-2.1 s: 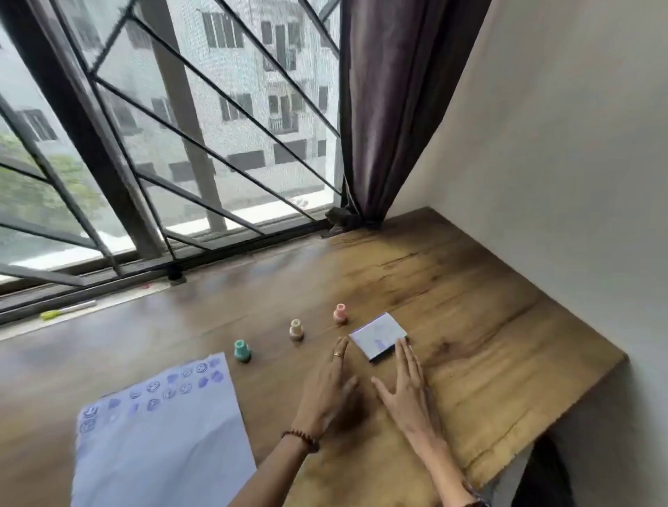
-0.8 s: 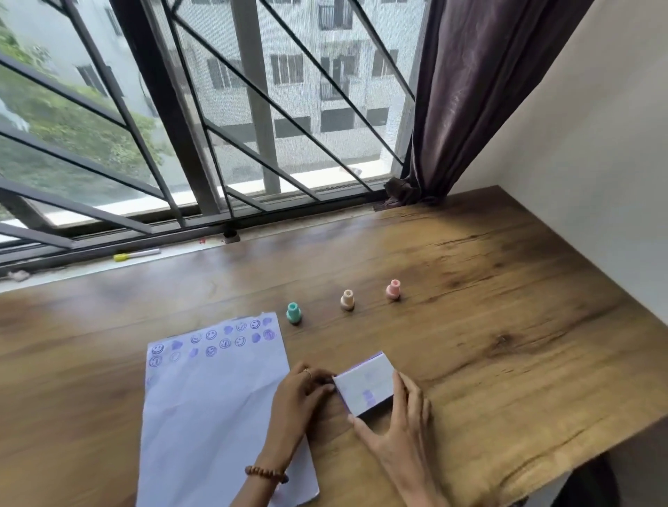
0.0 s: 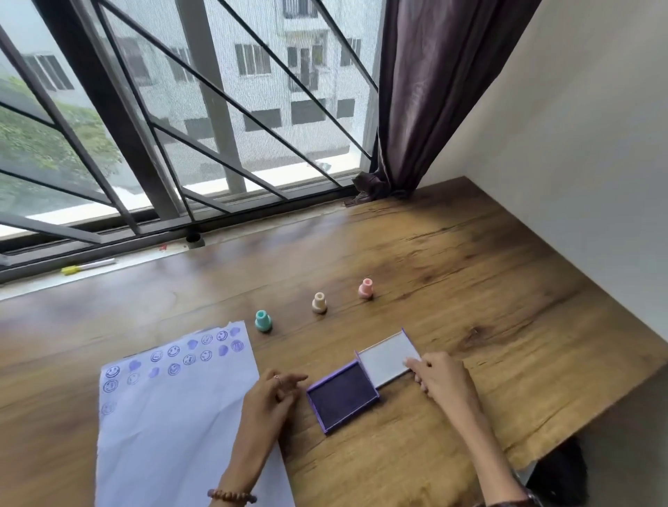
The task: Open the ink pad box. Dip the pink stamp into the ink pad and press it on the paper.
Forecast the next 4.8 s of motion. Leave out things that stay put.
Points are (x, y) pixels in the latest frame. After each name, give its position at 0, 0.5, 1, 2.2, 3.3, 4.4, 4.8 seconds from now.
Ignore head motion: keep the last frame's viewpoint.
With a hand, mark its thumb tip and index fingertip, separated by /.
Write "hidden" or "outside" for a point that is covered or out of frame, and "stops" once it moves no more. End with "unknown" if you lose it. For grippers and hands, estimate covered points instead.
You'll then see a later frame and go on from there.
pink stamp: (366, 289) (365, 288) (367, 327) (338, 403) (321, 404) (111, 405) (107, 407)
yellow smiley stamp cap: hidden hidden (356, 331) (290, 386) stops
left hand: (293, 389)/(310, 377) (364, 309)/(365, 309) (360, 331)/(365, 320) (330, 431)/(309, 371) (327, 425)/(313, 375) (106, 456)/(97, 413) (104, 453)/(94, 410)
right hand: (407, 357)/(421, 385) (369, 299)/(367, 273) (367, 328)/(360, 328) (335, 408)/(329, 397) (322, 404)/(318, 397) (113, 403)/(120, 407) (113, 392)/(121, 397)

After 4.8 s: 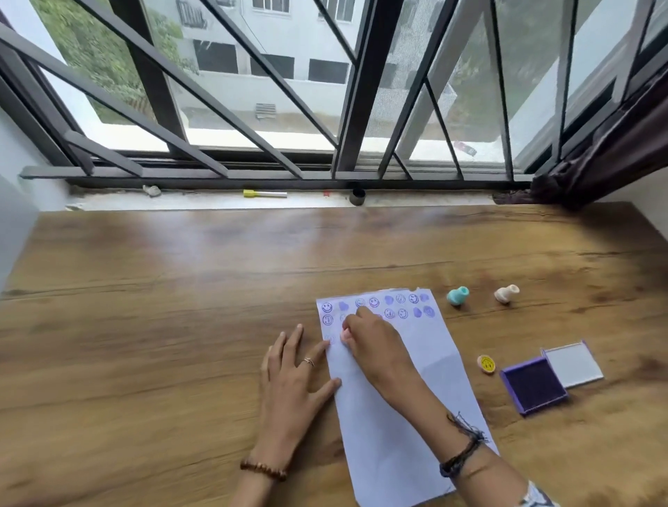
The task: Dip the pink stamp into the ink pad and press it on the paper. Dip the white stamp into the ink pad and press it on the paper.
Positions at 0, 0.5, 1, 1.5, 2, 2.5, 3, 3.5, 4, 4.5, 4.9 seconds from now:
pink stamp: (345, 336) (345, 335) (436, 321) (574, 369) (568, 358) (569, 324) (551, 293) stops
white stamp: (506, 294) (506, 294) (506, 294) (506, 294) (506, 294) (506, 294) (506, 294) (506, 294) (544, 324) (563, 367) (563, 383)
yellow smiley stamp cap: (486, 364) (486, 364) (493, 365) (500, 366) (539, 353) hidden hidden hidden hidden hidden hidden
orange and yellow stamp cap: hidden hidden hidden hidden hidden hidden hidden hidden (527, 324) (490, 358) (483, 369)
left hand: (340, 373)/(327, 334) (340, 376)/(330, 337) (336, 373)/(326, 333) (506, 363)/(509, 350) (559, 358)/(549, 348) (581, 342)/(565, 327) (549, 314)/(554, 293) (501, 309)/(500, 291) (548, 325)/(537, 318) (505, 365)/(508, 351) (530, 408)/(513, 359)
right hand: (351, 324)/(350, 330) (349, 325)/(352, 329) (443, 325)/(429, 316) (579, 369)/(574, 363) (578, 363)/(570, 349) (557, 329)/(564, 326) (550, 298)/(547, 289) (513, 309)/(515, 295) (541, 324)/(541, 324) (565, 358)/(569, 366) (570, 381)/(563, 385)

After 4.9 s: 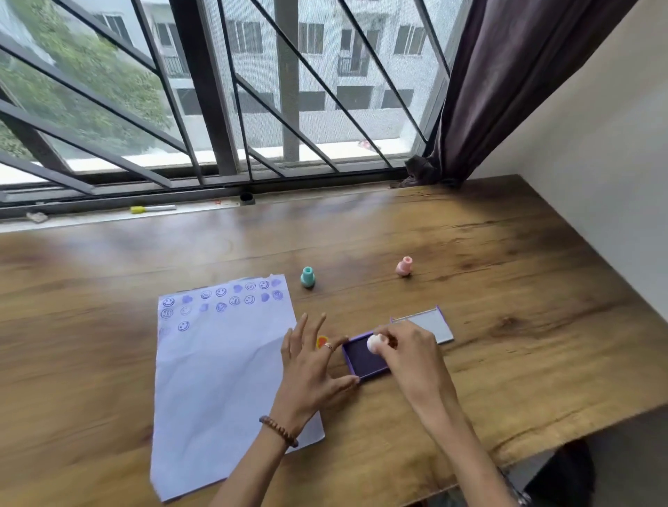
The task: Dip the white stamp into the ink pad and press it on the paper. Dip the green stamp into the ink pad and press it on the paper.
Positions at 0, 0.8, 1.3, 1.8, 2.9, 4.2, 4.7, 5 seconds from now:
white stamp: (377, 343) (259, 343) (199, 317) (197, 323) (363, 329) (374, 268) (368, 266) (368, 266)
left hand: (360, 375)/(348, 329) (224, 368)/(214, 334) (174, 389)/(172, 337) (165, 388)/(172, 343) (329, 328)/(332, 324) (365, 284)/(374, 269) (313, 286)/(317, 281) (294, 284)/(310, 272)
right hand: (377, 339)/(375, 344) (250, 349)/(248, 340) (199, 312)/(201, 305) (201, 313)/(202, 318) (360, 330)/(357, 323) (369, 278)/(372, 266) (352, 287)/(352, 283) (312, 284)/(312, 270)

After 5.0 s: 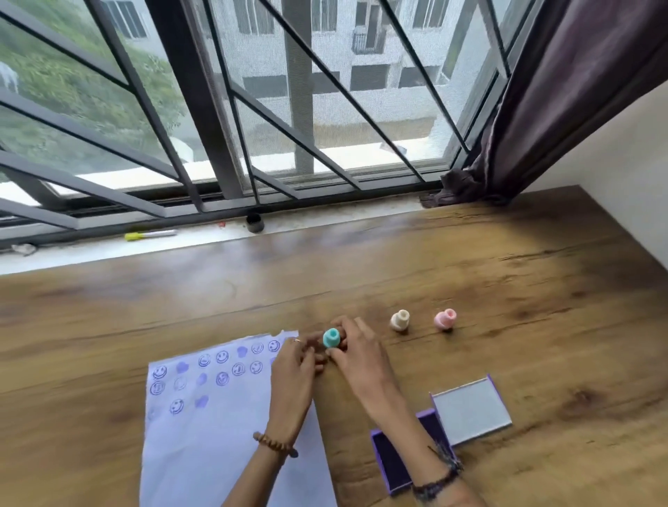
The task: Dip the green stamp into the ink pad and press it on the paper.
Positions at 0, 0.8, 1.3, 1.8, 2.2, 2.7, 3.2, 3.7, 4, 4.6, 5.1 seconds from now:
green stamp: (332, 338) (407, 446) (403, 463) (216, 412) (207, 396) (286, 389) (412, 412) (386, 418) (384, 401) (364, 358) (342, 335)
green-rimmed yellow stamp cap: hidden (345, 415) (343, 415) (343, 415) (343, 415) (346, 417) (349, 418) (364, 408) (367, 397) hidden hidden
left hand: (310, 347)/(328, 334) (363, 436)/(359, 394) (366, 474)/(361, 417) (149, 466)/(167, 412) (156, 462)/(157, 394) (143, 464)/(156, 403) (345, 437)/(359, 407) (362, 408)/(368, 414) (363, 399)/(373, 393) (360, 373)/(356, 359) (332, 353)/(331, 336)
right hand: (332, 347)/(331, 328) (402, 446)/(404, 440) (404, 451)/(397, 438) (206, 410)/(214, 406) (206, 388)/(210, 379) (280, 390)/(278, 386) (410, 419)/(412, 412) (381, 428)/(379, 413) (380, 413)/(378, 401) (351, 378)/(359, 360) (343, 349)/(346, 328)

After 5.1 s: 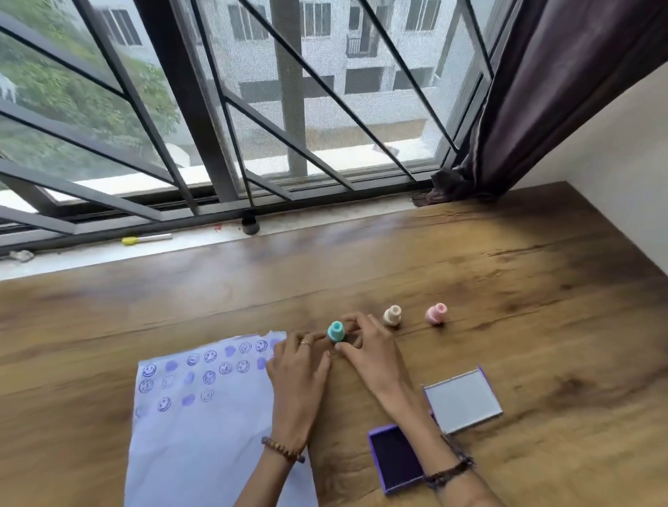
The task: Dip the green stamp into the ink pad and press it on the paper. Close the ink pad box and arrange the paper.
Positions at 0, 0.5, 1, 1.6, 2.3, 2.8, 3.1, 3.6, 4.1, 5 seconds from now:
purple ink pad base: (400, 457) (426, 452) (425, 450) (394, 448) (395, 452) (394, 436) hidden hidden hidden hidden
white ink pad lid: (462, 400) (461, 399) (465, 403) (425, 498) (412, 487) (401, 456) (402, 450) (489, 360) (501, 360) (472, 387)
stamped sheet of white paper: (214, 434) (214, 434) (214, 434) (214, 434) (214, 434) (214, 434) (214, 434) (214, 434) (214, 434) (248, 441)
left hand: (326, 349)/(325, 332) (438, 424)/(424, 382) (443, 433)/(428, 397) (359, 475)/(363, 428) (355, 475)/(362, 428) (356, 476)/(363, 427) (372, 500)/(378, 462) (461, 400)/(464, 363) (425, 407)/(431, 377) outside/(232, 466)
right hand: (336, 345)/(339, 324) (489, 417)/(495, 406) (502, 407)/(507, 412) outside (384, 502)/(418, 459) (375, 474)/(405, 429) (405, 463)/(416, 445) (480, 376)/(493, 364) (444, 394)/(450, 376) (266, 494)/(278, 429)

